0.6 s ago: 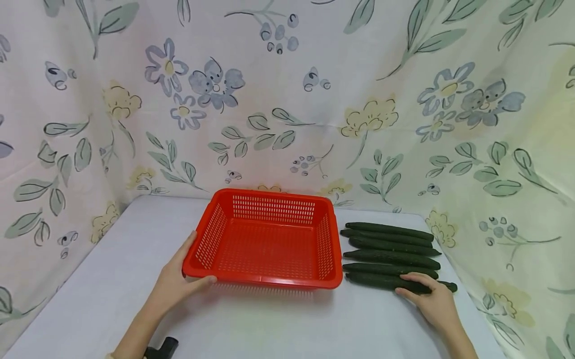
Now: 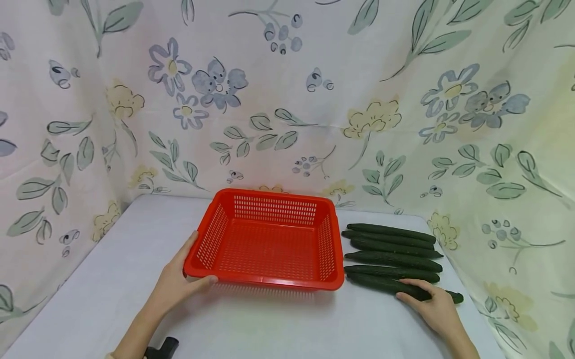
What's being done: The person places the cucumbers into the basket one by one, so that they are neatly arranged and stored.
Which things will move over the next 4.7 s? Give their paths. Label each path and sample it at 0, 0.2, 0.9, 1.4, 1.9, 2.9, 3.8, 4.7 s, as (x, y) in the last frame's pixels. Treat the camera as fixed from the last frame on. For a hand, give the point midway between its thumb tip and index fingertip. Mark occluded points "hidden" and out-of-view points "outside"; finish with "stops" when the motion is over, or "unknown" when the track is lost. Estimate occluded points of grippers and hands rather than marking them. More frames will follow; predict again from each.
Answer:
dark green cucumber: (404, 288) (404, 287) (405, 278) (407, 247) (368, 230) (285, 190) (274, 215) (274, 227)
right hand: (400, 290) (399, 290) (404, 279) (407, 247) (368, 231) (284, 190) (269, 215) (269, 220)

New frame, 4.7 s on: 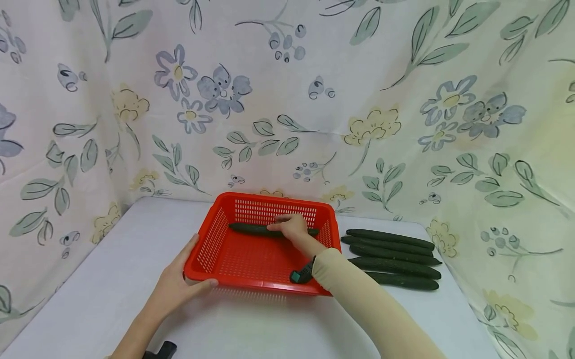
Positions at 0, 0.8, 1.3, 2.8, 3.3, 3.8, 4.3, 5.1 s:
dark green cucumber: (392, 279) (392, 279) (392, 279) (392, 279) (392, 281) (393, 281) (393, 281) (400, 258)
right hand: (270, 224) (271, 214) (317, 228) (393, 270) (390, 281) (390, 282) (391, 282) (408, 262)

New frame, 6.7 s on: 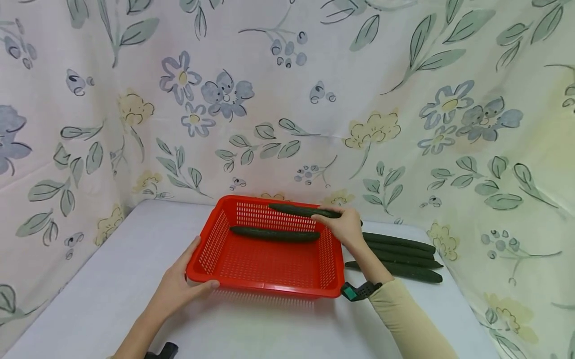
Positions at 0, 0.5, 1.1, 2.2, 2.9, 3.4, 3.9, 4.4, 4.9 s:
dark green cucumber: (314, 213) (287, 202) (281, 205) (273, 243) (273, 249) stops
right hand: (315, 213) (288, 203) (281, 206) (271, 242) (272, 242) (270, 235) (274, 221) (311, 227) (355, 242)

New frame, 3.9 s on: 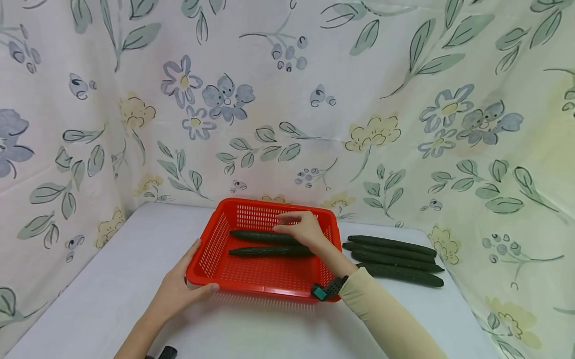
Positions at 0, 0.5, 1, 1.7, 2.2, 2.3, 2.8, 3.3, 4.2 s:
right hand: (274, 224) (311, 229) (356, 245) (366, 264) (390, 265) (397, 266) (404, 271) (399, 275) (399, 276)

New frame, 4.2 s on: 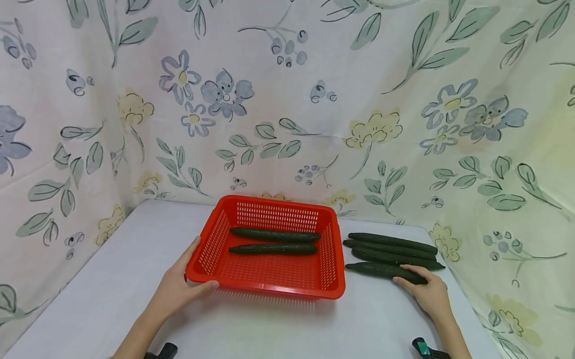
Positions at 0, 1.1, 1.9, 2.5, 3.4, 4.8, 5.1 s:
dark green cucumber: (395, 271) (403, 251) (391, 243) (337, 216) (281, 204) (273, 241) (273, 240)
right hand: (399, 274) (414, 254) (399, 246) (343, 216) (284, 203) (274, 231) (274, 229)

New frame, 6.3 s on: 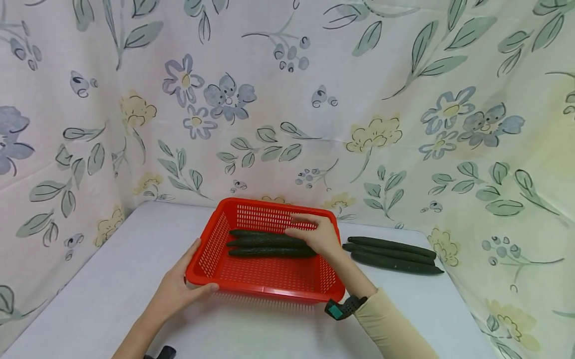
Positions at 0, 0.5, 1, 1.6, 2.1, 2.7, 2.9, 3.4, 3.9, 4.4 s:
dark green cucumber: (397, 263) (397, 263) (397, 263) (397, 263) (397, 263) (398, 267) (398, 267) (399, 268) (405, 261) (416, 247)
right hand: (288, 223) (314, 240) (329, 246) (381, 250) (405, 266) (400, 269) (399, 269) (399, 270) (405, 263) (419, 248)

